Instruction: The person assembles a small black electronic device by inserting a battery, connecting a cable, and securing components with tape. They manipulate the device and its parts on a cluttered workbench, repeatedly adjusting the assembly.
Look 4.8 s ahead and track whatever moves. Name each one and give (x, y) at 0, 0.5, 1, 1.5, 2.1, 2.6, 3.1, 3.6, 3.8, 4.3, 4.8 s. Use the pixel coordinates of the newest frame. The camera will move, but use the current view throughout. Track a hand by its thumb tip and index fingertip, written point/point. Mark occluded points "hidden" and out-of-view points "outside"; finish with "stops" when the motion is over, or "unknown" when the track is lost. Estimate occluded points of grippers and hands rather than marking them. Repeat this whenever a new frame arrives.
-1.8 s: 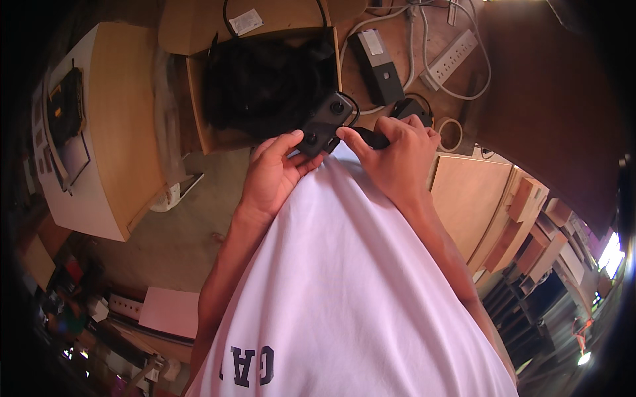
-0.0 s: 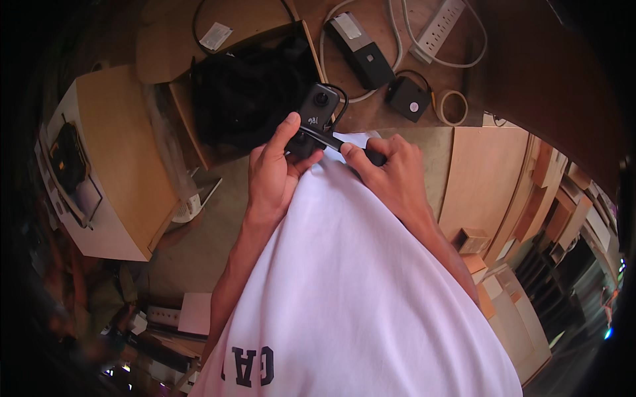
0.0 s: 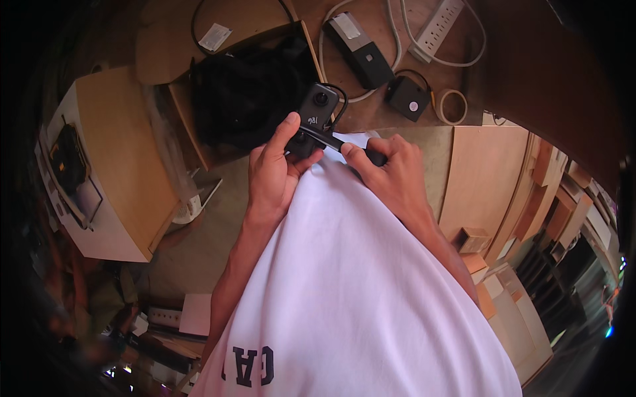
small black camera device with attached cable and fabric mount: (314, 119) (314, 112) (318, 113) (311, 108) (304, 113) (301, 111) (274, 111) (259, 123) (259, 122) (273, 133) (279, 133)
roll of black electrical tape: (373, 156) (373, 152) (375, 139) (373, 148) (359, 143) (354, 140) (329, 137) (310, 149) (311, 149) hidden hidden
left hand: (290, 113)/(304, 126) (292, 113)/(305, 118) (298, 118)/(307, 117) (287, 108)/(302, 110) (264, 113)/(299, 113) (268, 121)/(299, 116) (259, 136)/(269, 120) (247, 150)/(240, 127) (249, 150)/(242, 128) (272, 152)/(252, 131) (279, 155)/(258, 134)
right hand: (346, 150)/(361, 163) (342, 143)/(365, 161) (333, 135)/(382, 150) (335, 138)/(370, 157) (322, 142)/(344, 155) (318, 138)/(335, 151) (287, 145)/(318, 142) (274, 155)/(296, 155) (284, 159)/(299, 146) (284, 146)/(253, 121) (288, 149)/(263, 124)

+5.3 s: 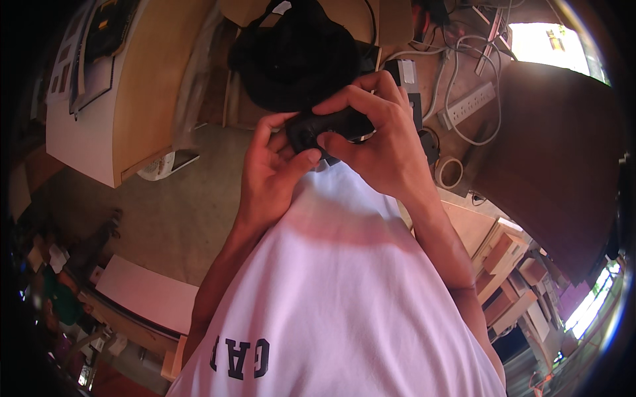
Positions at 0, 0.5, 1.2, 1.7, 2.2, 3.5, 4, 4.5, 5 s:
small black camera device with attached cable and fabric mount: (329, 128) (334, 135) (335, 145) (329, 137) (321, 128) (317, 101) (320, 85) (319, 82) (317, 98)
roll of black electrical tape: hidden hidden hidden hidden hidden hidden (363, 126) (372, 136) (361, 137)
left hand: (317, 151)/(298, 113) (322, 159)/(305, 115) (322, 168)/(312, 125) (316, 152)/(309, 113) (294, 142)/(305, 107) (295, 115)/(281, 79) (298, 109)/(289, 78) (292, 102)/(293, 79) (312, 123)/(297, 100)
right hand: (329, 140)/(323, 110) (333, 135)/(341, 122) (342, 139)/(350, 130) (336, 137)/(334, 115) (327, 125)/(323, 109) (345, 95)/(361, 74) (324, 128)/(342, 115) (335, 118)/(372, 147) (318, 125)/(350, 145)

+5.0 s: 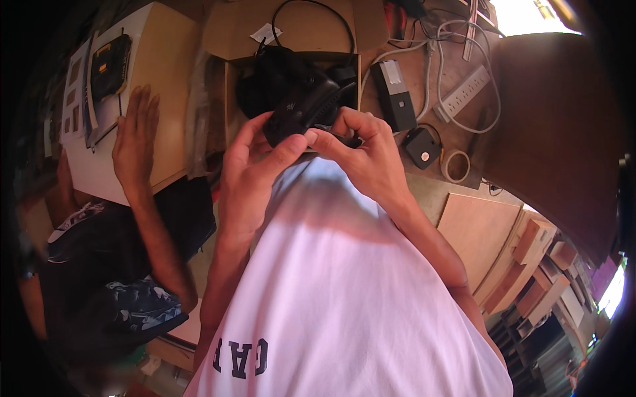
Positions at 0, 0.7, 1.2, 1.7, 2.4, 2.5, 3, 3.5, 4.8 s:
small black camera device with attached cable and fabric mount: (302, 110) (234, 123) (233, 141) (232, 147) (246, 154) (246, 158) (247, 151) (240, 152) (229, 157)
roll of black electrical tape: (350, 140) (291, 107) (277, 119) (304, 120) (307, 130) (308, 132) (310, 130) (311, 139) (298, 150)
left hand: (298, 134)/(286, 116) (222, 135)/(249, 117) (225, 157)/(249, 133) (220, 162)/(243, 136) (247, 146)/(262, 139) (246, 150)/(261, 143) (245, 144)/(261, 138) (248, 154)/(255, 142) (243, 166)/(245, 148)
right hand: (307, 135)/(342, 149) (245, 133)/(293, 127) (247, 143)/(276, 128) (266, 146)/(304, 122) (281, 147)/(306, 124) (282, 151)/(310, 128) (284, 144)/(314, 123) (283, 153)/(314, 134) (276, 157)/(303, 140)

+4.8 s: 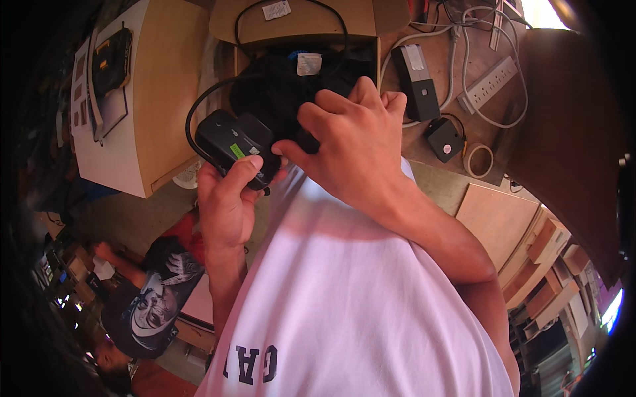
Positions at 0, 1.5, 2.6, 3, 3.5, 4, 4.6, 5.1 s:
small black camera device with attached cable and fabric mount: (237, 148) (208, 118) (263, 55) (467, 26) hidden outside (403, 31) (385, 44)
roll of black electrical tape: (310, 141) (298, 159) (306, 124) (505, 116) (597, 152) (542, 71) (476, 79) (438, 80)
left hand: (251, 158)/(254, 138) (218, 128)/(194, 115) (285, 65)/outside unknown
right hand: (287, 148)/(316, 131) (270, 162)/(291, 155) (278, 125)/(297, 100) (448, 121)/(495, 102) (543, 251)/(553, 109) (517, 48)/(509, 48) (469, 63)/(472, 68) (426, 70)/(437, 76)

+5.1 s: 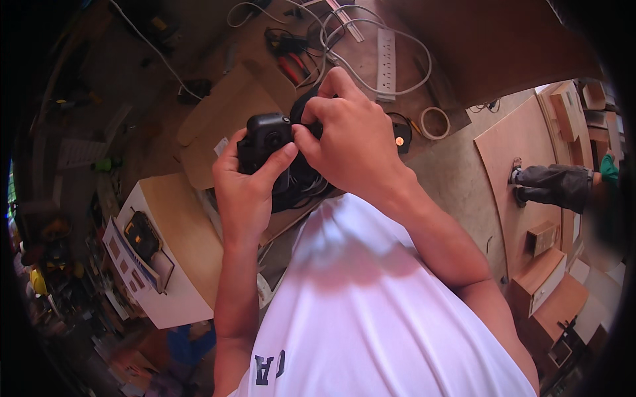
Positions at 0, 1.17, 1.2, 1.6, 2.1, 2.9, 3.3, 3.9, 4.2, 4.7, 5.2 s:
small black camera device with attached cable and fabric mount: (266, 145) (269, 168) (270, 167) (277, 169) (291, 170) (294, 153) (312, 150) (325, 165) (326, 161) (334, 158) (324, 142)
roll of black electrical tape: (314, 128) (328, 155) (326, 155) (335, 170) (347, 163) (358, 190) (351, 217) (375, 232) (376, 241) (366, 241) (358, 179)
left hand: (290, 145)/(278, 131) (287, 169)/(278, 152) (290, 169)/(281, 152) (297, 170)/(289, 155) (312, 184)/(303, 163) (312, 160)/(299, 140) (330, 160)/(309, 133) (336, 179)/(315, 144) (335, 180)/(314, 144) (339, 174)/(322, 142) (341, 155)/(335, 123)
right hand: (301, 132)/(313, 125) (312, 160)/(321, 147) (312, 158)/(321, 146) (314, 175)/(323, 164) (323, 171)/(324, 156) (341, 200)/(353, 178) (337, 233)/(341, 208) (365, 255)/(338, 212) (360, 263)/(345, 223) (355, 261)/(336, 225) (335, 197)/(329, 162)

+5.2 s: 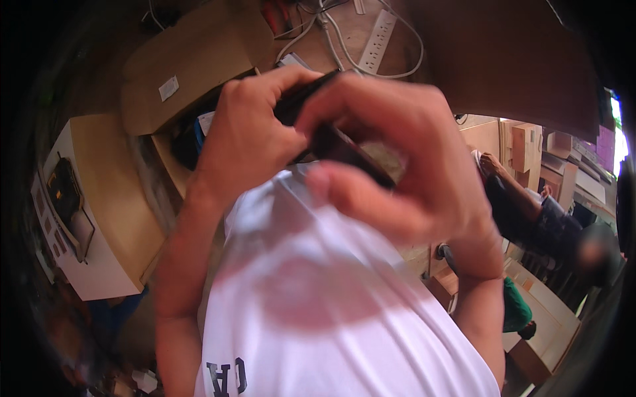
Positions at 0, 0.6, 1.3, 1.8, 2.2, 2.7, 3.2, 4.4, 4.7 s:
small black camera device with attached cable and fabric mount: (303, 101) (312, 67) (312, 63) (310, 67) (306, 63) (294, 72) (306, 117) (308, 161) (292, 173)
roll of black electrical tape: (356, 159) (337, 24) (325, 6) (326, 0) outside (420, 42) (373, 79) (325, 57) (298, 99)
left hand: (319, 121)/(323, 83) (320, 76)/(306, 63) (311, 78)/(310, 53) (308, 82)/(306, 48) (336, 85)/(306, 53) (335, 92)/(303, 54) (324, 137)/(300, 99) (324, 194)/(290, 134) (300, 201)/(281, 141)
right hand: (322, 175)/(318, 127) outside/(313, 21) outside outside outside (423, 140)/outside (356, 124)/(358, 66) (323, 91)/(343, 44) (295, 149)/(304, 104)

